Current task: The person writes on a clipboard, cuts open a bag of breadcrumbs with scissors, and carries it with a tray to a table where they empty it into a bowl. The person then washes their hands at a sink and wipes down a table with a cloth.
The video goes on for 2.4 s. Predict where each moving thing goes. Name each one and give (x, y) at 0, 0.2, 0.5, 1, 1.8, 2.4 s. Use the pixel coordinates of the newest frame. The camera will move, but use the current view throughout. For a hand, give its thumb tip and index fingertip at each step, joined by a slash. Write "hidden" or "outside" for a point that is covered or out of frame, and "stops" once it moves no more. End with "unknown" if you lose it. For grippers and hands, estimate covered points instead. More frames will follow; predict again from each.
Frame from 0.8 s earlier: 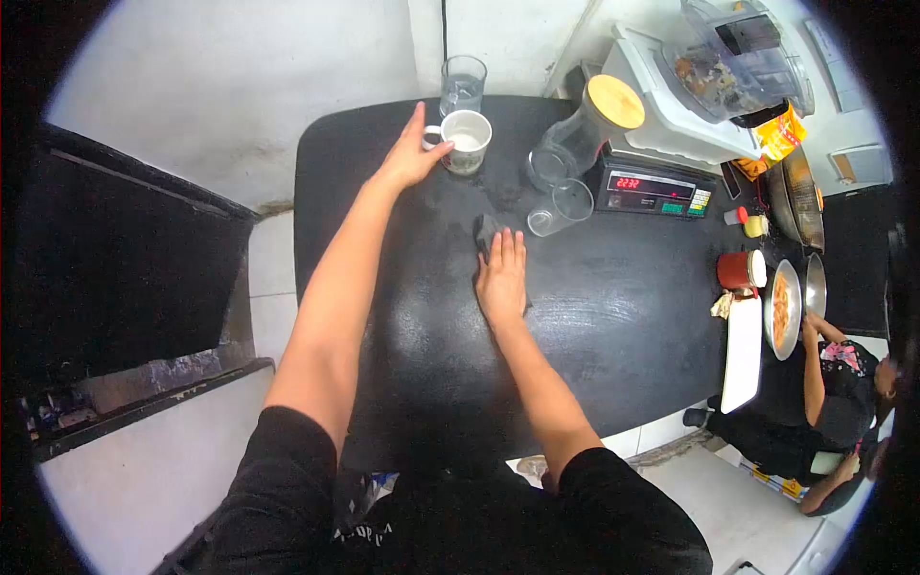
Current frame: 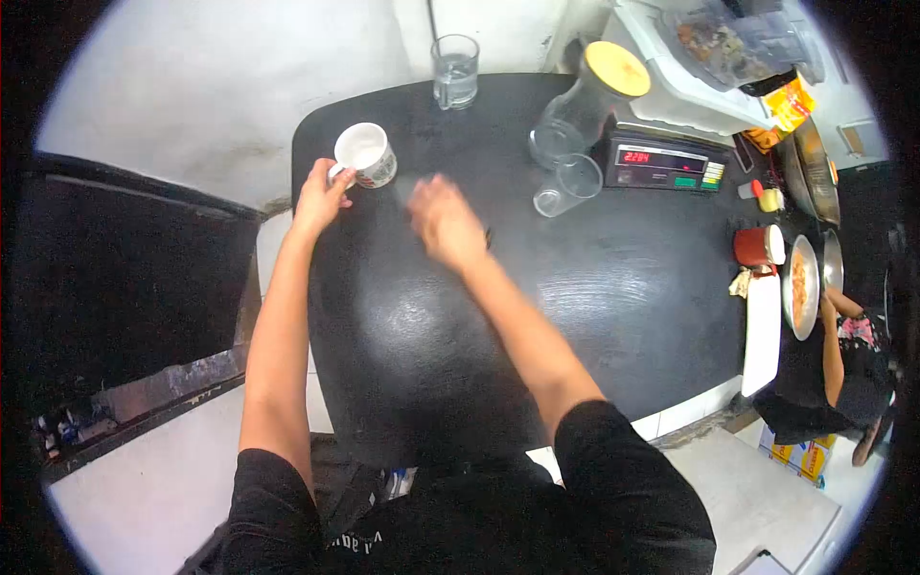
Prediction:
dark gray cloth: (425, 204) (549, 282) (657, 238) (536, 205) (578, 183) (494, 90)
empty clear drinking glass: (568, 185) (568, 185) (568, 185) (463, 134) (472, 112) (472, 112)
glass carafe with wooden lid: (585, 105) (585, 105) (585, 105) (585, 105) (507, 161) (380, 244)
left hand: (352, 169)/(340, 172) (375, 159)/(345, 149) (564, 231)/(518, 165) (485, 153)/(450, 125) (556, 171)/(524, 134) (420, 233)/(381, 203)
right hand: (420, 220)/(415, 201) (550, 303)/(538, 284) (636, 230)/(654, 232) (528, 229)/(535, 207) (562, 200)/(586, 180) (497, 100)/(490, 84)

